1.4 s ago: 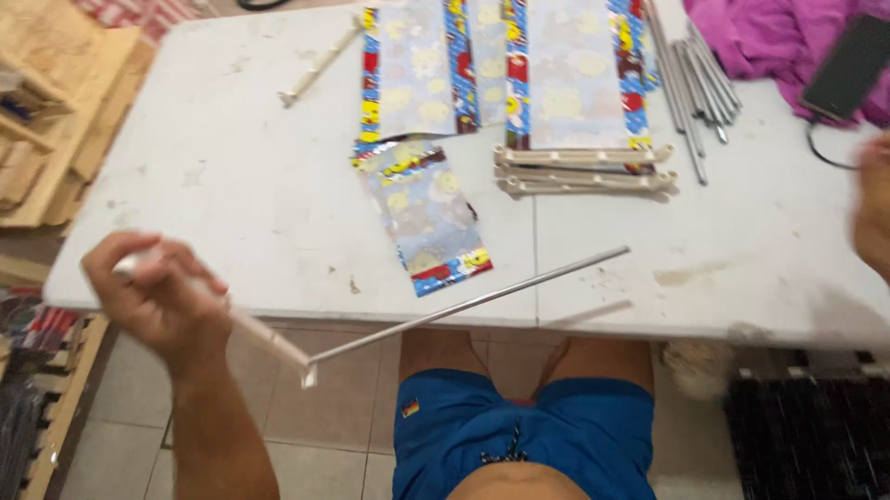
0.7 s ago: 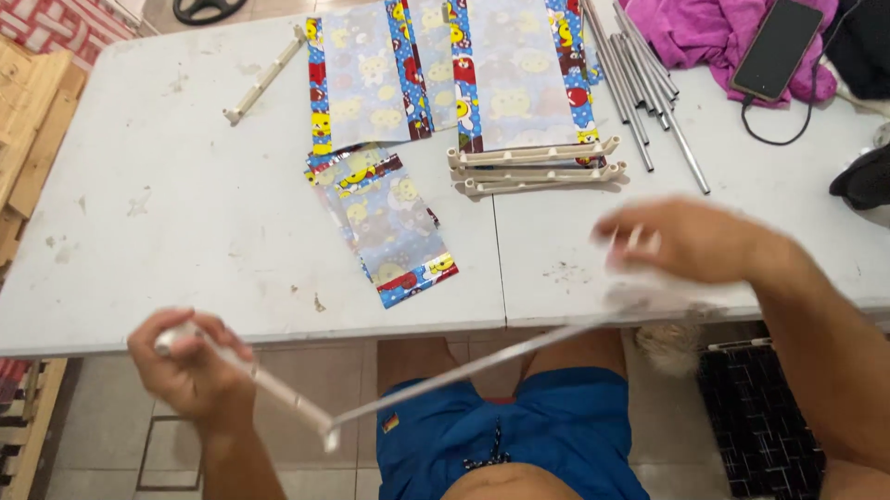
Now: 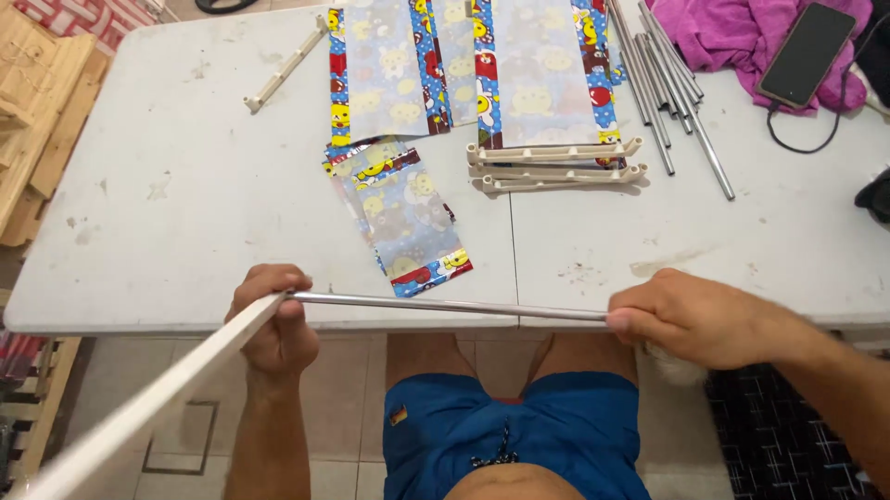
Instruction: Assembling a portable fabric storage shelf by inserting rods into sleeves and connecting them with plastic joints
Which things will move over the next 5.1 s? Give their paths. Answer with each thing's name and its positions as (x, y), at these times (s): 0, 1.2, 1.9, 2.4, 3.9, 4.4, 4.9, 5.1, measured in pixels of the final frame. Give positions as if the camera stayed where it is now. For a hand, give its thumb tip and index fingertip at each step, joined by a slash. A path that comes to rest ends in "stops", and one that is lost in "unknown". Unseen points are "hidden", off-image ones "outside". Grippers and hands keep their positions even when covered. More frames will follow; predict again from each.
cream plastic connector bar: (174, 382) (207, 392) (136, 370) (146, 298) (298, 81) stops
silver metal rod: (459, 307) (439, 310) (445, 304) (745, 95) (708, 138) stops
blue cartoon-print fabric panel: (542, 69) (542, 69) (542, 69) (542, 69) (542, 69) (572, 78) (590, 56) (523, 263)
cream plastic connector bar: (555, 151) (555, 151) (555, 151) (555, 151) (555, 151) (591, 156) (543, 158) (732, 217)
left hand: (290, 301)/(293, 278) (273, 310)/(269, 304) (276, 301)/(272, 289) (229, 341)/(231, 344) (486, 115)/(464, 118) (529, 116)/(501, 115) (474, 80)/(476, 82) (333, 236)/(351, 236)
right hand: (609, 321)/(649, 336) (582, 323)/(623, 335) (583, 318)/(619, 326) (721, 172)/(719, 173) (672, 273)/(673, 273) (676, 275)/(677, 275) (679, 277)/(680, 274) (791, 282)/(735, 251)

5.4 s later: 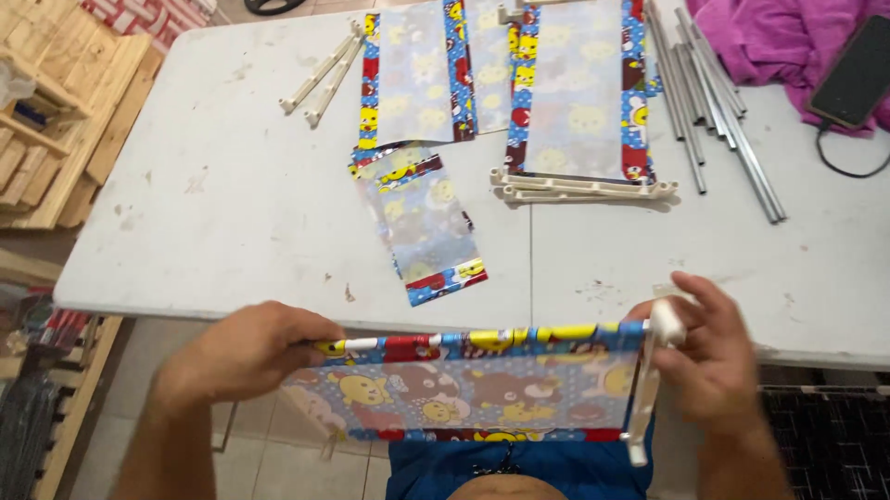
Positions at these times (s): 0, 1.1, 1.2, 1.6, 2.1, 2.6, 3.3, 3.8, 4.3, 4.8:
blue cartoon-print fabric panel: (473, 382) (286, 433) (270, 437) (412, 423) (403, 489) hidden hidden (425, 387) (281, 358) (273, 394)
cream plastic connector bar: (649, 382) (530, 452) (546, 458) (472, 371) (506, 390) (491, 412) (562, 403) (687, 157) (363, 149) hidden
cream plastic connector bar: (309, 414) (232, 456) (231, 441) (241, 426) (327, 498) (230, 453) (188, 492) hidden hidden hidden
left hand: (328, 351)/(352, 345) (507, 440)/(483, 428) (504, 443)/(481, 432) (424, 355)/(414, 366) (467, 413)/(468, 396) (490, 462)/(488, 431) (463, 428)/(445, 427) (383, 399)/(365, 415) (255, 378)/(256, 393) (286, 334)/(301, 343)
right hand: (660, 366)/(676, 288) (531, 447)/(518, 446) (528, 456)/(528, 449) (531, 475)/(496, 371) (505, 466)/(545, 453) (524, 441)/(490, 414) (545, 416)/(568, 406) (718, 206)/(744, 197) (407, 173)/(411, 153) (407, 401)/(372, 336)

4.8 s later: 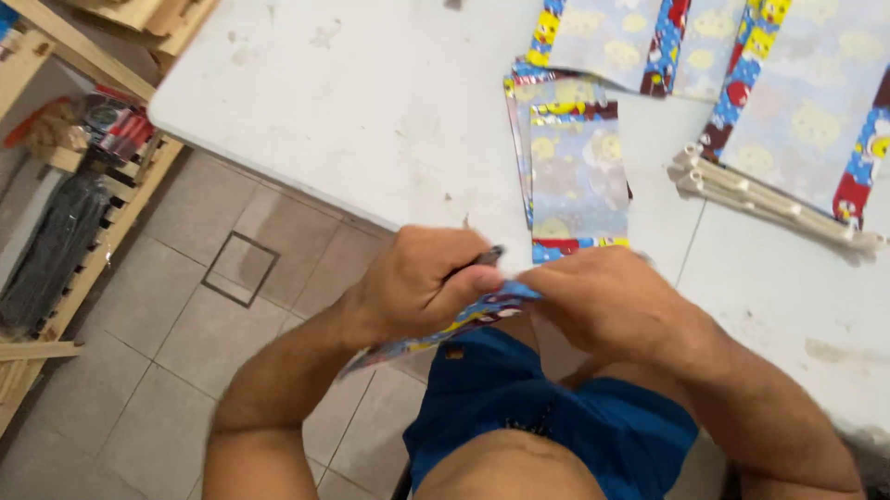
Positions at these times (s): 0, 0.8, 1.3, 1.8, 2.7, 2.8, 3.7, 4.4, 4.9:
blue cartoon-print fabric panel: (445, 331) (718, 257) hidden hidden (668, 25) stops
cream plastic connector bar: hidden (431, 167) (148, 316) (196, 274) (579, 104) (625, 101) (634, 18) (559, 26) (365, 110)
silver metal rod: hidden (462, 279) (229, 259) (393, 245) (663, 296) (678, 306) (700, 245) (668, 247) outside
silver metal rod: hidden (446, 116) (333, 106) (235, 97) outside outside outside outside outside
left hand: (492, 277)/(475, 281) (443, 197)/(437, 196) (124, 285)/(125, 302) (185, 274)/(212, 276) (567, 185)/(554, 189) (589, 182)/(571, 185) (588, 75)/(579, 114) (526, 87)/(524, 130) (362, 164)/(383, 197)
right hand: (540, 371)/(517, 290) outside unknown

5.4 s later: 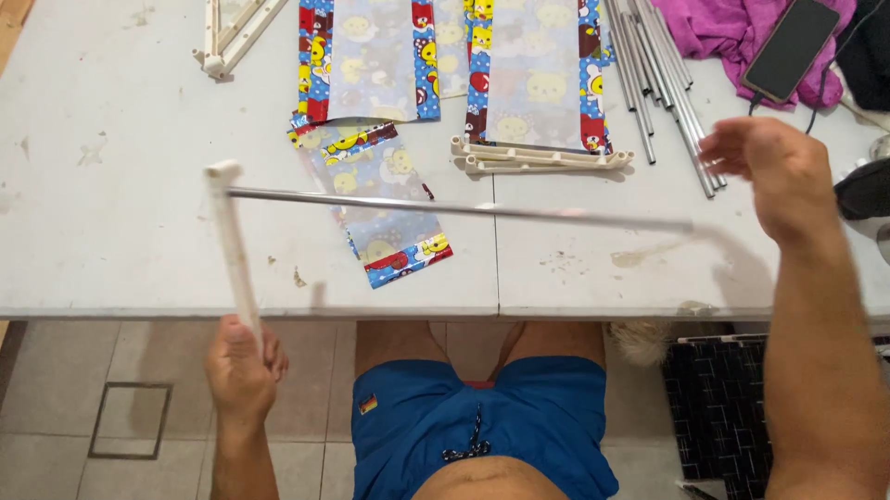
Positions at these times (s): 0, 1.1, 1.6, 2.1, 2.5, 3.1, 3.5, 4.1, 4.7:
cream plastic connector bar: (239, 271) (180, 374) (133, 438) (330, 441) (395, 393) (205, 99) (222, 93) stops
silver metal rod: (459, 210) (384, 367) (741, 171) (685, 79) (677, 80) (664, 82) (655, 83) stops
blue cartoon-print fabric panel: (535, 72) (535, 72) (535, 72) (535, 72) (535, 72) (535, 72) (535, 72) (502, 75) (463, 354)
cream plastic connector bar: (542, 153) (542, 153) (542, 153) (542, 153) (542, 153) (542, 153) (542, 153) (481, 185) (638, 317)
left hand: (236, 325)/(259, 339) (180, 384)/(202, 353) (15, 372)/(20, 363) (277, 348)/(296, 337) (404, 422)/(405, 417) (216, 146)/(179, 90) (461, 137)/(441, 121) (386, 130)/(398, 88) (230, 362)/(250, 341)
right hand: (750, 135)/(714, 134) (560, 362)/(587, 359) (761, 253)/(745, 253) (717, 139)/(738, 127) (653, 237)/(664, 224) (633, 261)/(636, 262) (632, 263)/(634, 268) (637, 264)/(639, 267) (606, 316)/(626, 224)

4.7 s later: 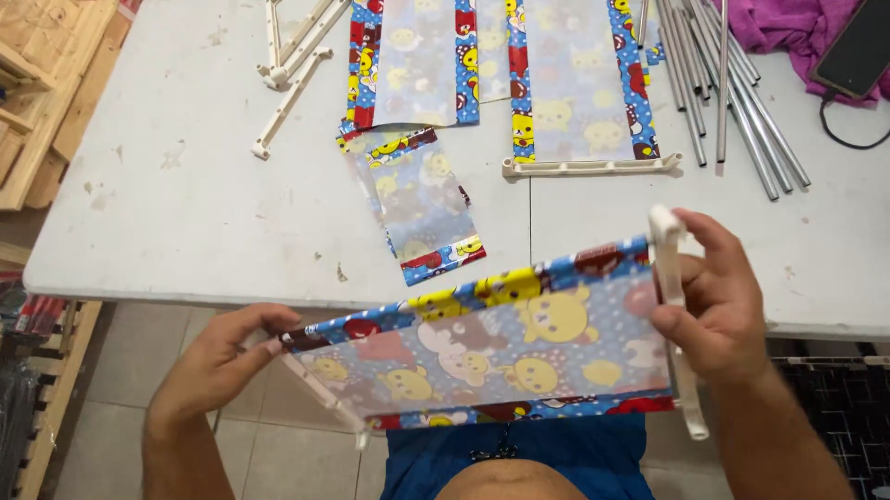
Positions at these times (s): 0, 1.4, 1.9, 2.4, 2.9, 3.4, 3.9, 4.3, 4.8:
blue cartoon-print fabric panel: (494, 347) (370, 390) (392, 483) (428, 442) (328, 432) (243, 423) (385, 364) (303, 458) (307, 415)
cream plastic connector bar: (677, 319) (447, 337) (474, 433) (447, 343) (488, 349) (528, 354) (566, 359) (407, 150) (306, 129)
cream plastic connector bar: (320, 392) (307, 432) (268, 441) (230, 450) (192, 458) (258, 415) outside outside outside
left hand: (282, 342)/(300, 325) (361, 290)/(364, 312) (446, 360)/(453, 341) (450, 398)/(451, 389) (483, 415)/(485, 395) (486, 419)/(464, 405) (379, 362)/(353, 380) (324, 408)/(298, 438) (311, 413)/(297, 433)
right hand: (644, 318)/(669, 224) (499, 395)/(455, 356) (450, 492)/(451, 446) (444, 403)/(417, 364) (475, 427)/(476, 409) (477, 431)/(493, 414) (522, 346)/(527, 331) (402, 144)/(389, 138) (336, 313)/(324, 265)

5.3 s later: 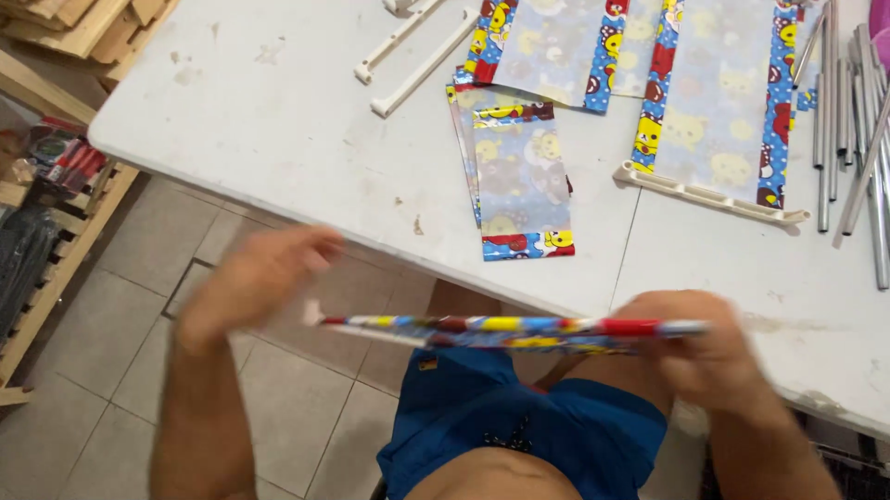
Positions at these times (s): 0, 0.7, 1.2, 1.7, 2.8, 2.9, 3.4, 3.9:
blue cartoon-print fabric panel: (508, 333) (537, 224) (577, 62) hidden (584, 15) stops
cream plastic connector bar: (355, 329) (301, 247) (107, 353) (59, 399) (514, 67) (574, 56) (576, 21) (545, 1)
silver metal rod: hidden hidden (283, 323) (240, 282) (615, 258) (637, 270) (652, 233) (628, 229)
silver metal rod: hidden hidden (193, 211) (51, 181) (791, 41) outside outside outside
left hand: (318, 280)/(330, 281) (320, 267)/(331, 252) (106, 362)/(128, 360) (40, 402)/(80, 400) (493, 167)/(498, 187) (523, 162)/(522, 185) (534, 108)/(531, 152) (507, 95)/(501, 142)
right hand: (631, 335)/(608, 330) (728, 207)/(748, 152) outside unknown

